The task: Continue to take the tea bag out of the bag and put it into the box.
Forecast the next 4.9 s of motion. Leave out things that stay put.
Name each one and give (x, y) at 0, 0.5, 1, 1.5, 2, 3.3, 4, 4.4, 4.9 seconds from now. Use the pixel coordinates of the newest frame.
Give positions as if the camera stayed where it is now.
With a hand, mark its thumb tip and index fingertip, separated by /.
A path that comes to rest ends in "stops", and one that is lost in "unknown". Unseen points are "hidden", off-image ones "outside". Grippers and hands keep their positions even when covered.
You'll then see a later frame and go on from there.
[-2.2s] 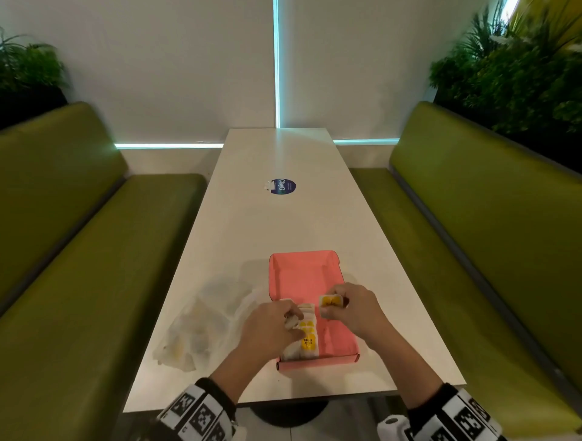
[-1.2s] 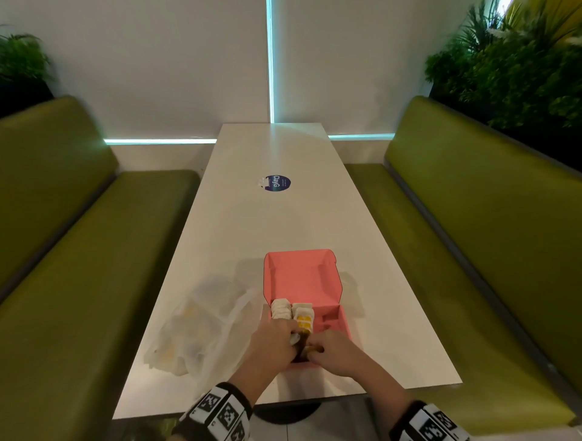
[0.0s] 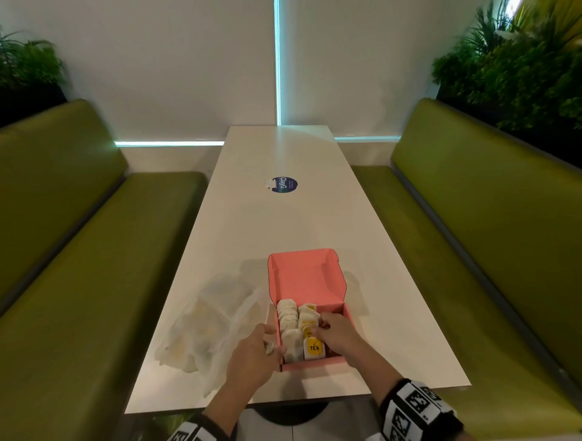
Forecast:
bunch of tea bags: (269, 346) (270, 347) (270, 348) (270, 347) (270, 348) (270, 349) (271, 351) (271, 349) (277, 333)
left hand: (284, 340)/(273, 324) (283, 340)/(274, 324) (284, 339)/(275, 323) (283, 338)/(275, 323) (278, 338)/(275, 329) (282, 338)/(276, 321) (281, 337)/(276, 320) (283, 339)/(278, 321) (287, 331)/(283, 298)
right hand: (309, 327)/(313, 329) (316, 313)/(309, 301) (307, 319)/(307, 317) (302, 323)/(308, 329) (305, 327)/(311, 334) (312, 324)/(304, 304) (306, 325)/(297, 323) (311, 323)/(305, 322) (304, 310)/(300, 299)

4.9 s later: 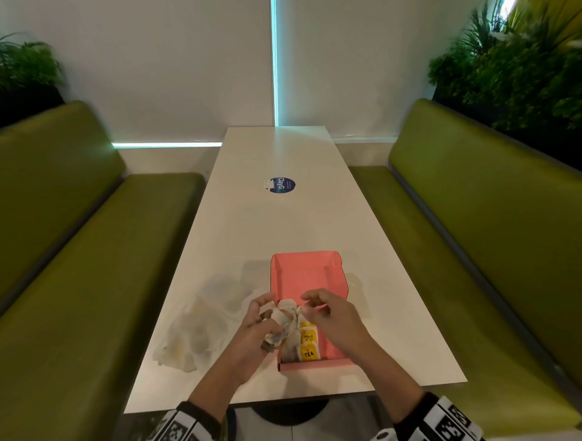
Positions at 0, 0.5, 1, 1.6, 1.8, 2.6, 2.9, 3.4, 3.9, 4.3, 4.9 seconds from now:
bunch of tea bags: (276, 331) (277, 341) (274, 344) (267, 323) (265, 321) (274, 326) (274, 329) (275, 326) (281, 331) (276, 325) (277, 320)
tea bag with yellow tag: hidden hidden (297, 317) (313, 281) (314, 337) (301, 327) (299, 329) (302, 316) (305, 318) (301, 314) (300, 315)
left hand: (286, 329)/(281, 297) (283, 312)/(296, 301) (291, 308)/(296, 309) (297, 326)/(285, 300) (295, 321)/(285, 301) (302, 323)/(301, 323) (301, 327)/(298, 326) (301, 322)/(297, 320) (306, 324)/(305, 321) (298, 311)/(293, 311) (295, 309)/(295, 315)
right hand: (302, 308)/(298, 298) (286, 346)/(285, 330) (304, 306)/(303, 305) (318, 284)/(322, 286) (309, 324)/(310, 326) (311, 310)/(306, 311) (315, 330)/(311, 331) (317, 327)/(326, 343) (310, 330)/(301, 327) (306, 330)/(304, 317) (307, 327)/(301, 296)

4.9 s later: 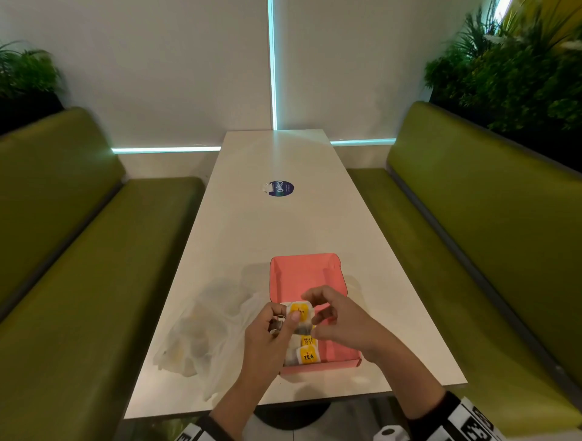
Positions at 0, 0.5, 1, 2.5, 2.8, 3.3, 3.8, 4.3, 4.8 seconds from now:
bunch of tea bags: (276, 323) (290, 337) (292, 337) (284, 328) (279, 324) (286, 332) hidden hidden hidden
tea bag with yellow tag: (299, 317) (308, 325) (312, 323) (309, 301) (311, 301) (310, 317) (333, 328) (324, 324) (323, 318)
left hand: (294, 311)/(294, 318) (320, 342)/(308, 336) (316, 333)/(317, 335) (305, 323)/(305, 324) (297, 314)/(293, 321) (309, 323)/(310, 318) (288, 344)/(277, 318) (288, 346)/(277, 325) (286, 342)/(279, 327)
right hand: (306, 330)/(300, 299) (307, 313)/(309, 312) (310, 309)/(310, 308) (310, 317)/(314, 317) (313, 314)/(317, 316) (311, 317)/(315, 287) (339, 318)/(334, 318) (328, 318)/(324, 318) (335, 311)/(333, 308)

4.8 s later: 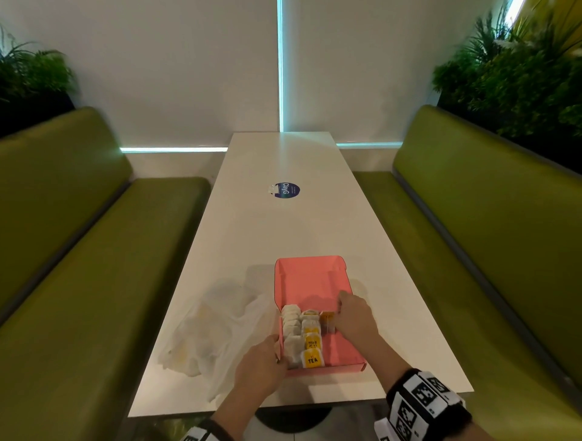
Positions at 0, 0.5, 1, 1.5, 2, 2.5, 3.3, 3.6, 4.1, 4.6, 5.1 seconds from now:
tea bag with yellow tag: hidden hidden hidden hidden (320, 344) (312, 340) (296, 316) (303, 317) (310, 316) (304, 316) (313, 319)
tea bag with yellow tag: hidden hidden hidden hidden (264, 361) (267, 347) (272, 325) (274, 326) (276, 330) (276, 330) (287, 329)
left hand: (291, 344)/(284, 329) (291, 346)/(285, 331) (270, 297)/(290, 295) (271, 302)/(298, 301) (278, 312)/(284, 329) (321, 349)/(320, 331) (293, 311)/(295, 314) (298, 314)/(298, 306) (299, 322)/(303, 312) (296, 310)/(302, 315) (307, 314)/(309, 318)
right hand: (340, 315)/(338, 312) (331, 331)/(326, 329) (290, 341)/(285, 324) (286, 344)/(288, 335) (316, 334)/(323, 329) (317, 341)/(322, 337) (313, 320)/(314, 324) (311, 322)/(312, 327) (308, 326)/(308, 317) (304, 337)/(309, 329) (316, 313)/(315, 311)

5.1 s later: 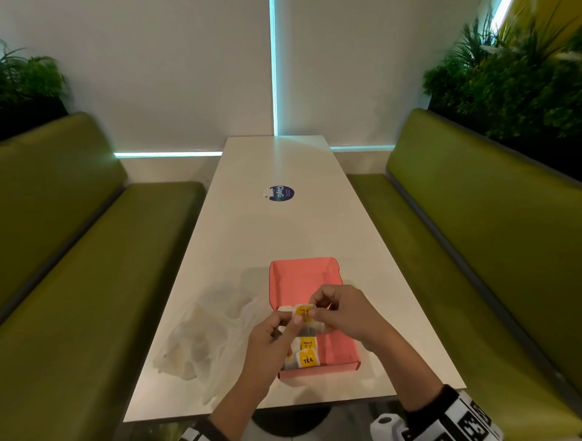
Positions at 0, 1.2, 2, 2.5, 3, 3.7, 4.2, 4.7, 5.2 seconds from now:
tea bag with yellow tag: (307, 319) (326, 337) (321, 331) (319, 331) hidden hidden hidden hidden hidden
tea bag with yellow tag: (282, 329) hidden hidden hidden (267, 329) (293, 335) (297, 319) (303, 321) (311, 364)
left hand: (301, 314)/(303, 319) (291, 352)/(274, 324) (287, 352)/(269, 327) (287, 352)/(271, 329) (273, 332)/(280, 304) (298, 343)/(291, 288) (292, 328)/(296, 328) (294, 328)/(296, 323) (288, 321)/(291, 310)
right hand: (310, 313)/(309, 311) (323, 332)/(330, 334) (328, 320)/(329, 315) (318, 331)/(320, 323) (322, 324)/(315, 323) (296, 329)/(297, 324) (305, 309)/(309, 300) (308, 310)/(310, 307) (312, 339)/(312, 339)

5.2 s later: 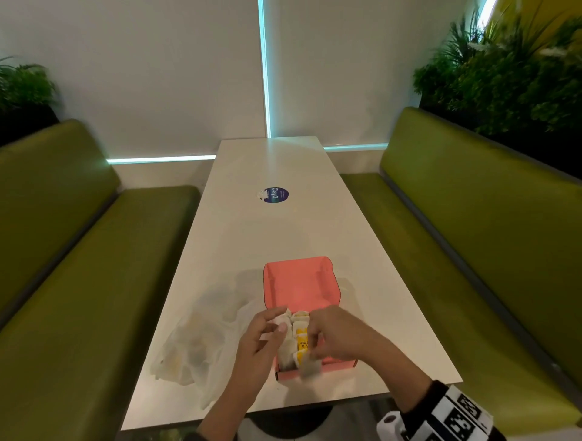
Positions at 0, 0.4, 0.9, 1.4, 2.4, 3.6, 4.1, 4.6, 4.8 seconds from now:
tea bag with yellow tag: (308, 364) (298, 328) (306, 317) (302, 324) (305, 320) (308, 307) (300, 309) (290, 311) (291, 311)
left hand: (284, 322)/(286, 311) (293, 335)/(298, 331) (281, 325)/(289, 329) (292, 330)/(293, 333) (305, 339)/(298, 334) (303, 345)/(298, 342) (297, 318)/(301, 313) (286, 312)/(292, 317) (285, 312)/(292, 318)
right hand: (308, 339)/(308, 339) (297, 336)/(298, 319) (307, 317)/(308, 317) (304, 323)/(304, 323) (306, 315)/(307, 318) (310, 304)/(311, 306) (301, 309)/(304, 310) (298, 319)/(307, 289) (293, 326)/(302, 304)

